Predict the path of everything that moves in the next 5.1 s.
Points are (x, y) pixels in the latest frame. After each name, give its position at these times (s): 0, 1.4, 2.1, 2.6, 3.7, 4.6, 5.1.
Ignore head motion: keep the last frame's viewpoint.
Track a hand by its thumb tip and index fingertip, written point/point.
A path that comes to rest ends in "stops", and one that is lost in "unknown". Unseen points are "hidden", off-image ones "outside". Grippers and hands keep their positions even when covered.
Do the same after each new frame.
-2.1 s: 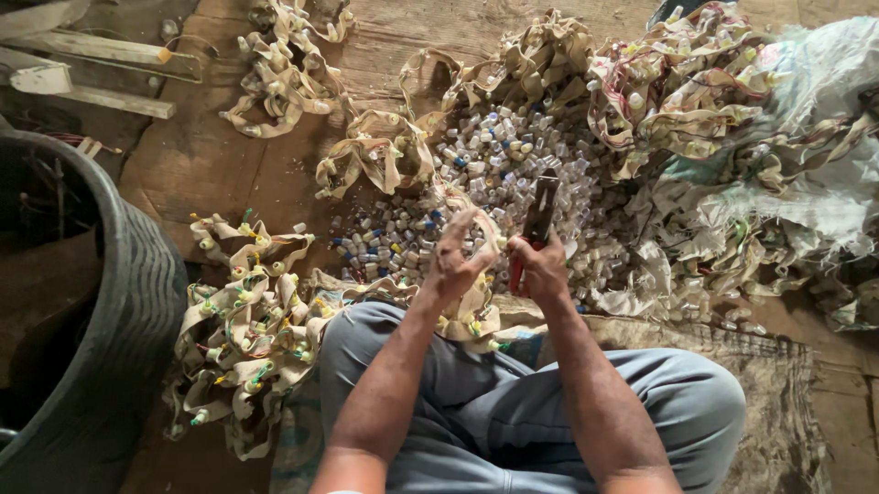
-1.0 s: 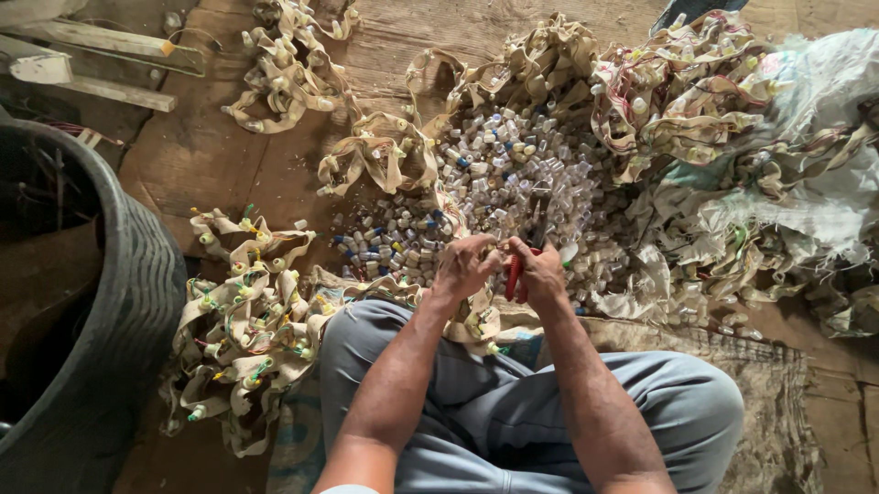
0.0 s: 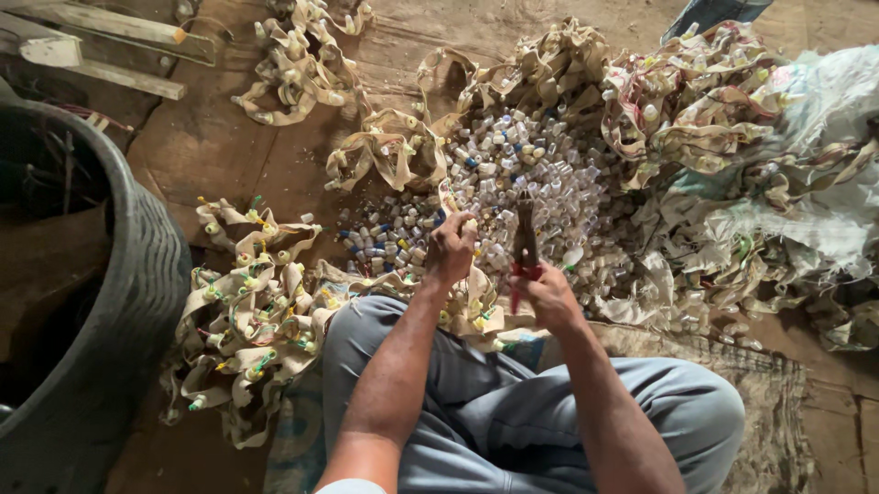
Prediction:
red-handled pliers: (526, 252) (499, 268) (501, 276) (499, 268) (512, 262) (518, 242) (533, 249)
beige fabric strip with small bulbs: (459, 231) (456, 229) (458, 227) (458, 228) (472, 244) (485, 243) (495, 244)
left hand: (469, 226)/(470, 215) (469, 231)/(475, 230) (467, 228)/(473, 219) (468, 228)/(473, 220) (477, 240)/(479, 253) (490, 245)/(496, 242) (495, 257)/(497, 246)
right hand: (513, 282)/(511, 276) (508, 302)/(498, 273) (496, 303)/(498, 297) (497, 291)/(497, 282) (507, 254)/(494, 257) (504, 262)/(503, 243) (510, 254)/(519, 250)

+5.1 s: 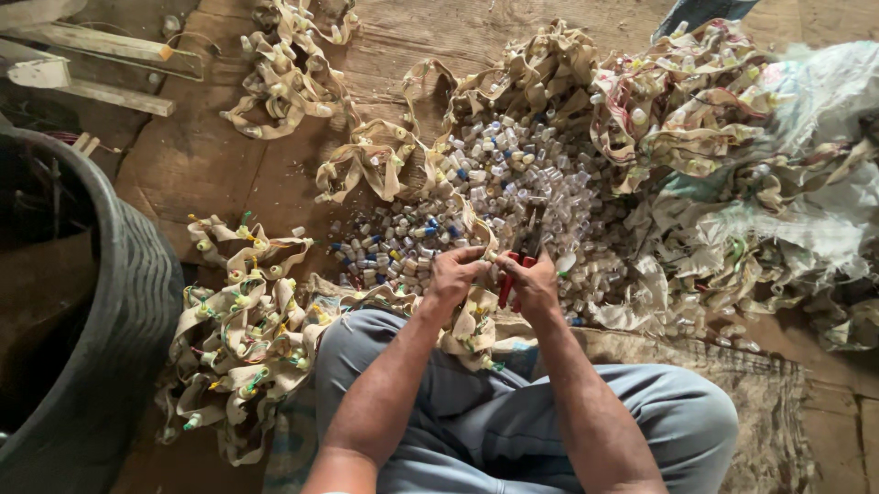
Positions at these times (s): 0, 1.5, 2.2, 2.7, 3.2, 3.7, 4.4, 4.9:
red-handled pliers: (525, 255) (522, 257) (512, 265) (502, 282) (492, 291) (495, 288) (505, 275) (522, 252)
beige fabric strip with small bulbs: (486, 250) (475, 257) (449, 246) (438, 240) (442, 240) (446, 239) (443, 239) (457, 245)
left hand: (487, 263)/(489, 251) (488, 259)/(485, 251) (465, 239)/(451, 231) (455, 233)/(439, 225) (460, 234)/(440, 228) (462, 239)/(450, 233) (456, 238)/(451, 230) (454, 250)/(466, 250)
right hand: (501, 260)/(511, 256) (502, 257)/(511, 253) (510, 273)/(509, 277) (509, 320)/(499, 289) (494, 323)/(489, 297) (502, 319)/(500, 296) (491, 285)/(492, 298) (506, 265)/(501, 263)

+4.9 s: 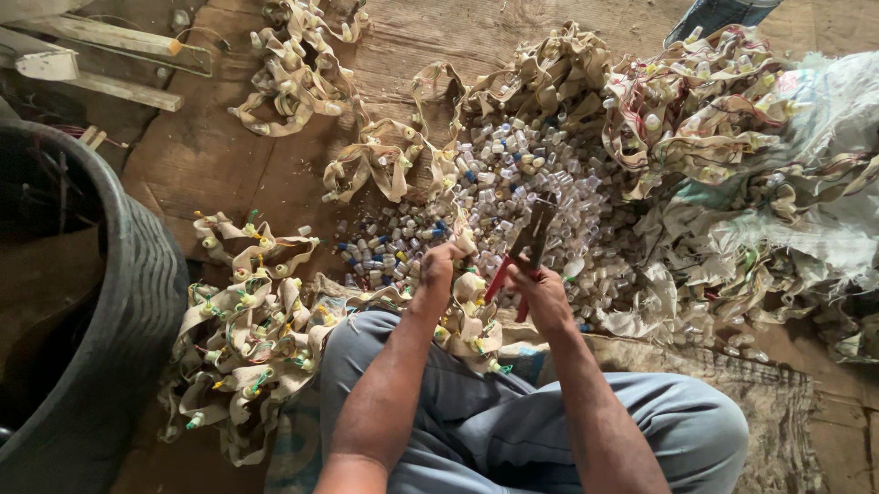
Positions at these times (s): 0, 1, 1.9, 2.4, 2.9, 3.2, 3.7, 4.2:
red-handled pliers: (526, 255) (513, 221) (519, 254) (501, 285) (493, 284) (494, 285) (500, 278) (513, 266)
left hand: (456, 252)/(468, 252) (470, 249)/(473, 243) (471, 240)/(467, 236) (464, 239)/(458, 236) (466, 240)/(459, 238) (470, 244)/(463, 241) (467, 241)/(463, 239) (458, 243)/(474, 244)
right hand: (510, 268)/(505, 266) (491, 243)/(502, 232) (511, 262)/(516, 252) (506, 311)/(500, 298) (502, 312)/(495, 283) (503, 313)/(494, 286) (490, 292)/(490, 291) (507, 270)/(504, 274)

